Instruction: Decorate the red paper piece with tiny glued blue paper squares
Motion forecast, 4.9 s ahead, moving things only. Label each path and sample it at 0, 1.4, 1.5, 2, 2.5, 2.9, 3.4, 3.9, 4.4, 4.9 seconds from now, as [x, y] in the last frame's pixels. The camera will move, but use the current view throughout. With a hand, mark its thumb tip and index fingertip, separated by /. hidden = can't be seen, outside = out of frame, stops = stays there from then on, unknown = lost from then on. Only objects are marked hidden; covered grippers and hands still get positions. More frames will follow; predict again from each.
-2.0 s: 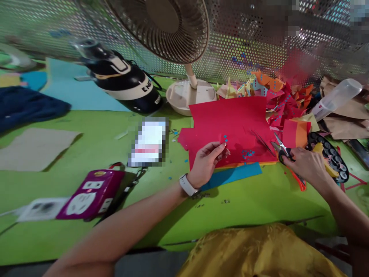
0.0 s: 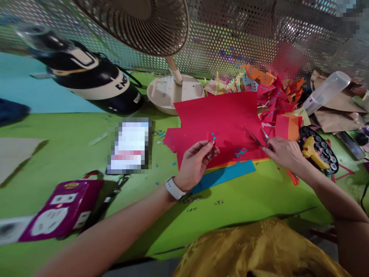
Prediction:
yellow hot glue gun: [314, 152] [314, 152] [314, 152] [314, 152] [314, 152] [314, 152] [312, 152] [287, 152] [245, 151] [246, 152]
left hand: [214, 144]/[209, 143] [214, 145]/[210, 143] [214, 145]/[209, 143] [214, 144]/[209, 143] [214, 145]/[210, 143] [214, 145]/[209, 143] [214, 145]/[210, 143] [216, 145]/[213, 144] [216, 146]/[218, 145] [217, 146]/[218, 146]
right hand: [264, 148]/[269, 148] [279, 136]/[281, 141] [278, 139]/[280, 144] [271, 148]/[273, 150] [264, 148]/[266, 148] [268, 153]/[270, 152] [315, 162]/[318, 151] unknown

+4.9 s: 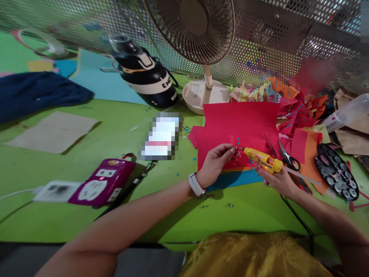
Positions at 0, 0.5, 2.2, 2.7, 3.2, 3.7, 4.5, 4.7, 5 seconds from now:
yellow hot glue gun: [264, 161] [264, 161] [262, 163] [319, 167] [329, 177] stops
metal tweezers: [270, 147] [270, 147] [270, 147] [270, 147] [270, 147] [272, 152] [292, 153] [294, 156] [283, 160]
right hand: [256, 169]/[255, 171] [255, 170]/[253, 169] [257, 170]/[260, 173] [320, 176]/[322, 168] [322, 177]/[320, 170] [277, 158]/[277, 157] [282, 155]/[281, 158] [285, 155]/[282, 156] [275, 160]/[272, 158]

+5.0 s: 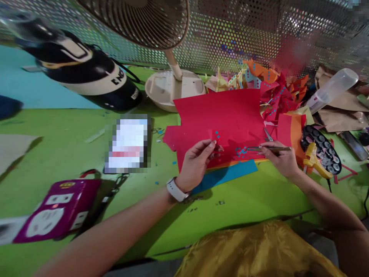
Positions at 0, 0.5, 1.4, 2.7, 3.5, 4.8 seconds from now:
metal tweezers: [269, 148] [264, 156] [265, 155] [267, 161] [259, 157] [258, 158]
right hand: [261, 149]/[259, 148] [257, 157]/[253, 154] [259, 157]/[253, 153] [257, 160]/[251, 154] [250, 160]/[243, 155] [250, 158]/[244, 156]

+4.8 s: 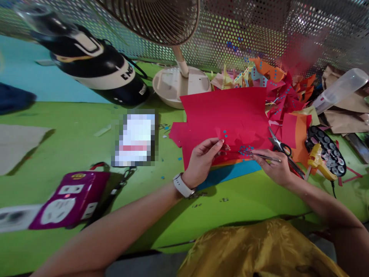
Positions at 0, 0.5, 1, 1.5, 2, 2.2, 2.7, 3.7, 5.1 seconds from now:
small red paper piece with blue squares: [232, 140] [234, 141] [242, 149] stops
metal tweezers: [264, 157] [266, 164] [265, 164] [263, 165] [266, 164] [265, 164] [265, 165] [264, 165] [276, 162]
left hand: [224, 143]/[224, 141] [226, 144]/[227, 144] [233, 152]/[232, 151] stops
right hand: [255, 157]/[249, 155] [259, 163]/[255, 159] [256, 164]/[253, 157] [255, 166]/[251, 161] [256, 163]/[253, 159] [256, 164]/[252, 159] [256, 165]/[252, 160] [254, 165]/[252, 157] [265, 165]/[267, 151]

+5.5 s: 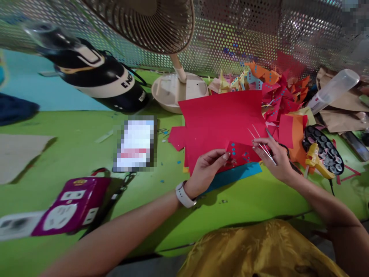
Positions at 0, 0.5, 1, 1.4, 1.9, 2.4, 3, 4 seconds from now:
small red paper piece with blue squares: [242, 152] [238, 157] [239, 154] [242, 151] [234, 159] [231, 164] [237, 157] [216, 152]
metal tweezers: [264, 145] [260, 152] [263, 151] [266, 149] [255, 160] [250, 165] [260, 156] [263, 157]
tiny blue paper square: [234, 153] [232, 154] [231, 155] [233, 150] [223, 159] [221, 161] [226, 156] [204, 154]
left hand: [229, 156]/[228, 154] [233, 158]/[229, 160] [217, 148]/[224, 145] [223, 148]/[222, 151] [236, 161]/[231, 164] [236, 159]/[233, 166] [235, 169]/[237, 162] [227, 153]/[222, 154]
right hand: [256, 150]/[252, 142] [252, 156]/[248, 152] [253, 154]/[251, 149] [256, 150]/[256, 145] [246, 161]/[244, 156] [243, 167]/[239, 166] [249, 156]/[247, 153] [261, 159]/[251, 155]

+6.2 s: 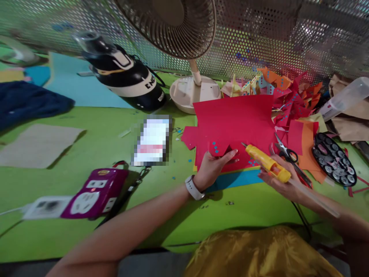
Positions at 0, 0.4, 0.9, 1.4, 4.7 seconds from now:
yellow hot glue gun: [268, 163] [260, 162] [260, 162] [260, 162] [330, 174]
metal tweezers: [272, 151] [272, 151] [272, 151] [272, 151] [292, 154]
right hand: [256, 175]/[263, 173] [253, 169]/[261, 173] [252, 169]/[263, 173] [252, 169]/[263, 173] [286, 159]/[284, 162]

